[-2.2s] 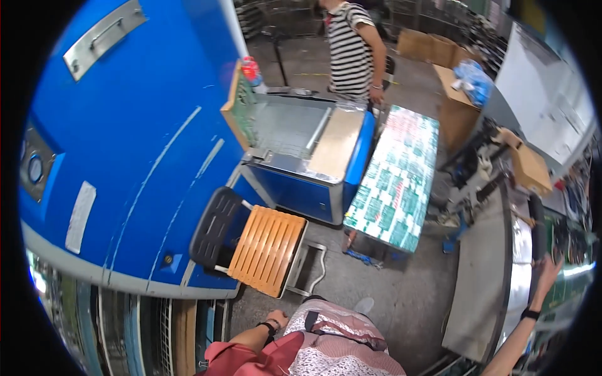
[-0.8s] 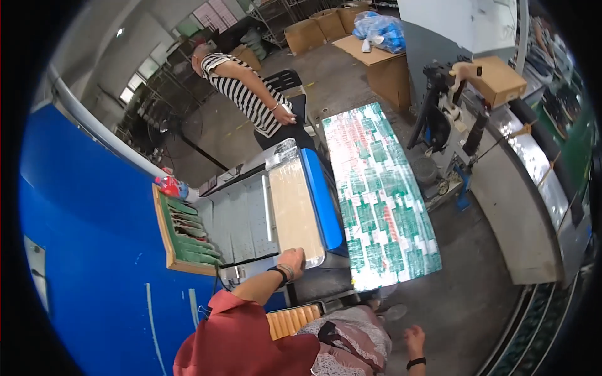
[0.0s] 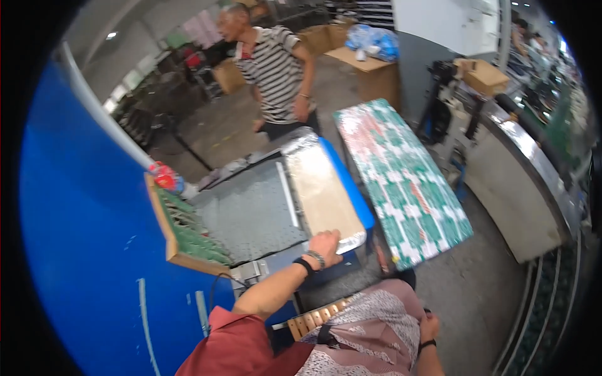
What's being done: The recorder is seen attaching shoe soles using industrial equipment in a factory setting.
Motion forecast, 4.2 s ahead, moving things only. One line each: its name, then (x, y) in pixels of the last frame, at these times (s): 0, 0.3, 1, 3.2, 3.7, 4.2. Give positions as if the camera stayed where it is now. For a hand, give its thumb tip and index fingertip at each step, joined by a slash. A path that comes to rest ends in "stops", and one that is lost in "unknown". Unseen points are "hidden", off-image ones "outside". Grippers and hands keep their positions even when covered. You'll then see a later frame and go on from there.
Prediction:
left hand: (339, 255)/(334, 240) (346, 252)/(340, 239) (354, 248)/(355, 217) (355, 250)/(355, 219) (355, 250)/(350, 218) (353, 251)/(349, 221)
right hand: (424, 317)/(426, 317) (426, 322)/(428, 319) (505, 257)/(503, 254) unknown

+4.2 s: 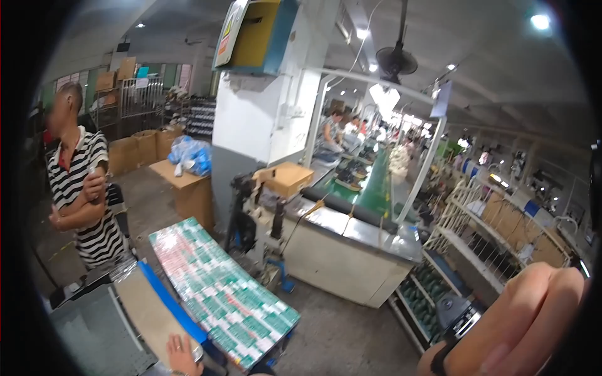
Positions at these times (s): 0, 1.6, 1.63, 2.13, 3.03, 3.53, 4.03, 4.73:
right hand: (517, 325)/(516, 332) outside outside outside outside/(406, 373) (269, 372)/(265, 368) outside outside

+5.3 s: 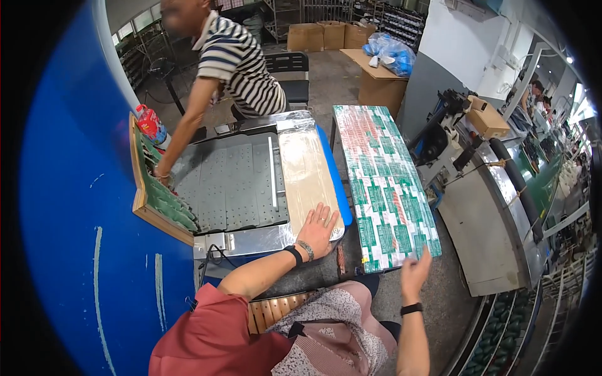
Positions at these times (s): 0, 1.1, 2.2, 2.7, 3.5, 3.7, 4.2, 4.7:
right hand: (409, 262)/(425, 249) (396, 234)/(397, 215) (341, 299)/(346, 289) (358, 277)/(382, 254) (411, 255)/(449, 232) (415, 254)/(453, 232) (415, 256)/(453, 234) (350, 278)/(372, 244)

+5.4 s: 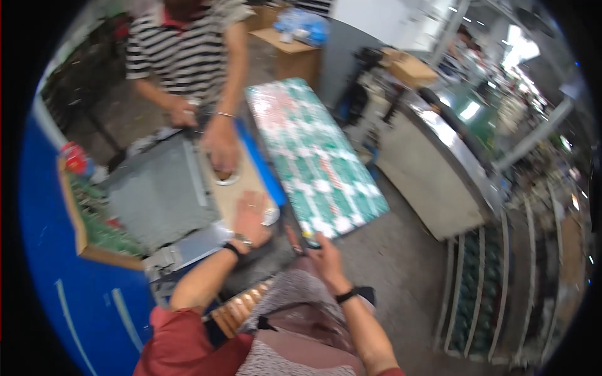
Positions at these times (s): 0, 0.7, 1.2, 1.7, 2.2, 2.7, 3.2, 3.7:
navy and brown sneaker on a green last: (220, 155) (220, 155) (220, 155) (220, 155) (327, 163) (341, 169) (367, 162) (430, 156)
right hand: (310, 252)/(316, 235) (315, 268)/(326, 252) (315, 270)/(323, 254) (315, 270)/(323, 253) (306, 183)/(340, 173) (351, 198)/(360, 177) (396, 170)/(387, 167) (433, 146)/(423, 150)

